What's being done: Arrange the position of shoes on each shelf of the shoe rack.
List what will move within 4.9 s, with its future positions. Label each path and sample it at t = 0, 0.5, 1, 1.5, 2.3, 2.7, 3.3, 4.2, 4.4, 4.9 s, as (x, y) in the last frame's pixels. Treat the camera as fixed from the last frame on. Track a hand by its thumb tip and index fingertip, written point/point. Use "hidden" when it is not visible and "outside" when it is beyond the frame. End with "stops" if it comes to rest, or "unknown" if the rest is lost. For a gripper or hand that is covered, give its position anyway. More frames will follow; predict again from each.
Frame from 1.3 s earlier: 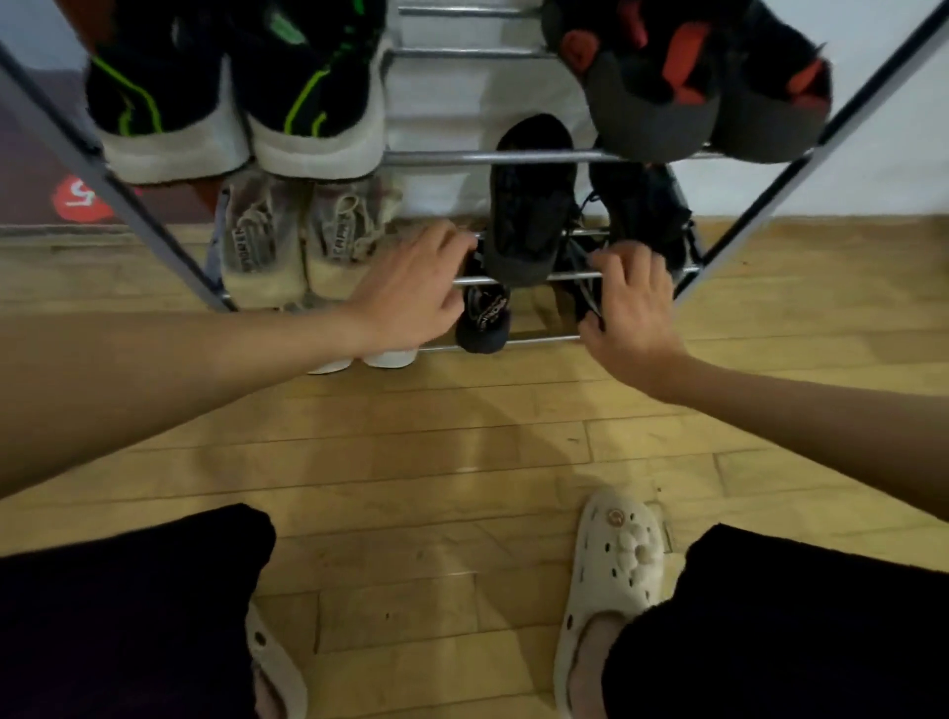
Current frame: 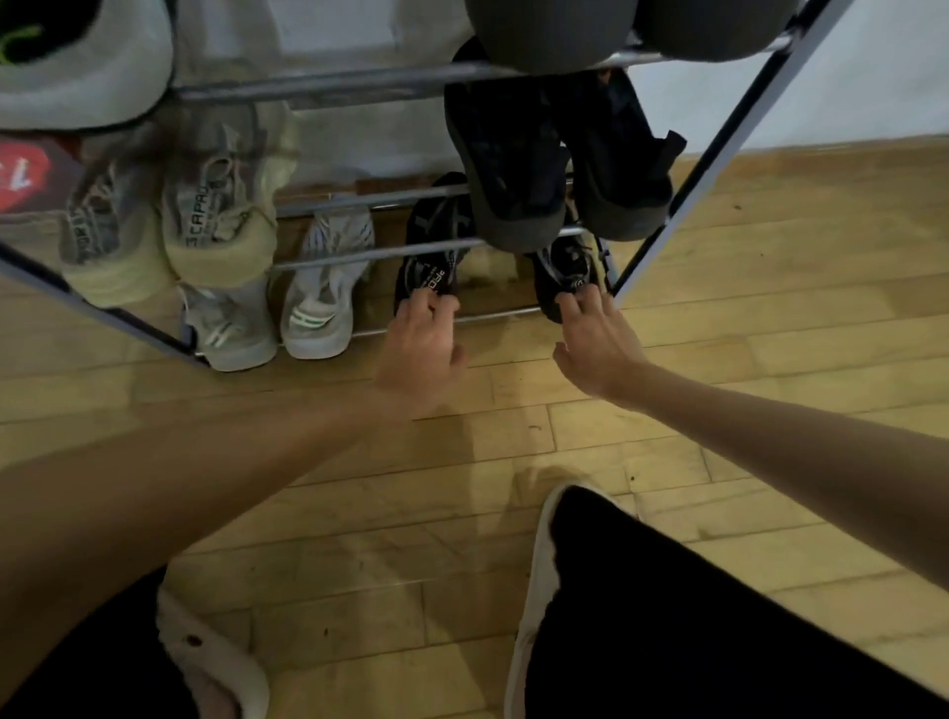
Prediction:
black lace-up sneaker with white lettering: (433, 249) (435, 249) (493, 271) stops
white sneaker with green tag: (230, 322) (230, 322) (230, 322) (230, 322) (231, 319) (244, 317) (274, 317) (204, 317) (221, 315) (221, 317)
white sneaker with green tag: (326, 282) (326, 282) (326, 282) (326, 282) (289, 299) (318, 294) (299, 277) (279, 299) (296, 295) (272, 304)
left hand: (453, 346)/(451, 309) (437, 323)/(430, 280) (527, 314)/(496, 288) (471, 322)/(466, 288) (258, 362)/(215, 308) (265, 367)/(241, 347) (274, 312)/(279, 333) (185, 329)/(193, 338) (208, 328)/(214, 339) (204, 328)/(206, 343)
right hand: (561, 341)/(563, 296) (554, 321)/(564, 265) (555, 313)/(589, 273) (528, 329)/(526, 279) (304, 351)/(308, 283) (342, 364)/(358, 329) (320, 372)/(331, 324) (296, 342)/(318, 276) (291, 337)/(327, 305) (269, 330)/(306, 316)

